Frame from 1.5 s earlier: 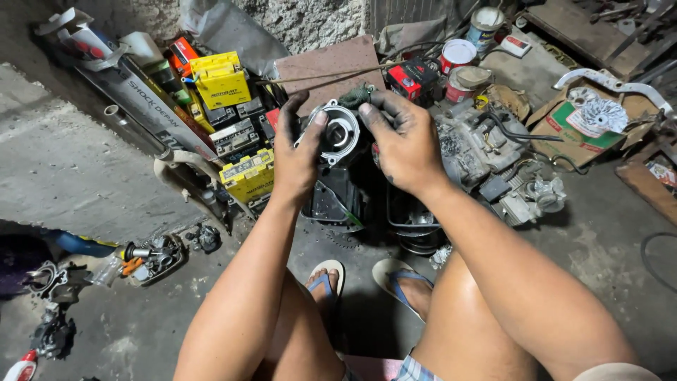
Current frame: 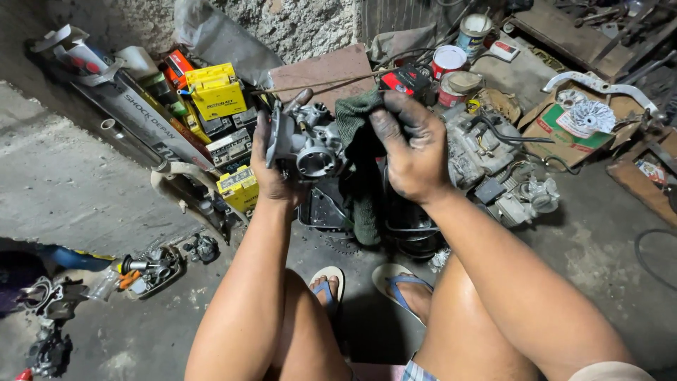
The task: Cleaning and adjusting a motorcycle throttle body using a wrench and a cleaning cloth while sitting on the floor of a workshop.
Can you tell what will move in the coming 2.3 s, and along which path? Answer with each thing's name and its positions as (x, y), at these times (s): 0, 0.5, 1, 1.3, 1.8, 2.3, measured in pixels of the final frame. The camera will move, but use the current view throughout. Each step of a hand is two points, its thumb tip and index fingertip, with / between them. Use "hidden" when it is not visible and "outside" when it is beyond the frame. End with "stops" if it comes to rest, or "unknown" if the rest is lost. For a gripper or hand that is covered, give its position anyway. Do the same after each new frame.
dark green cleaning cloth: (359, 132) (367, 126) (343, 122) (346, 117) (346, 116) (363, 132)
left hand: (258, 119)/(301, 93) (259, 109)/(302, 79) (252, 112)/(290, 112) (270, 118)/(283, 91) (277, 121)/(280, 92) (244, 117)/(287, 114)
right hand: (381, 119)/(378, 111) (386, 102)/(371, 98) (357, 126)/(348, 121) (365, 120)/(355, 111) (357, 124)/(347, 115) (380, 123)/(361, 118)

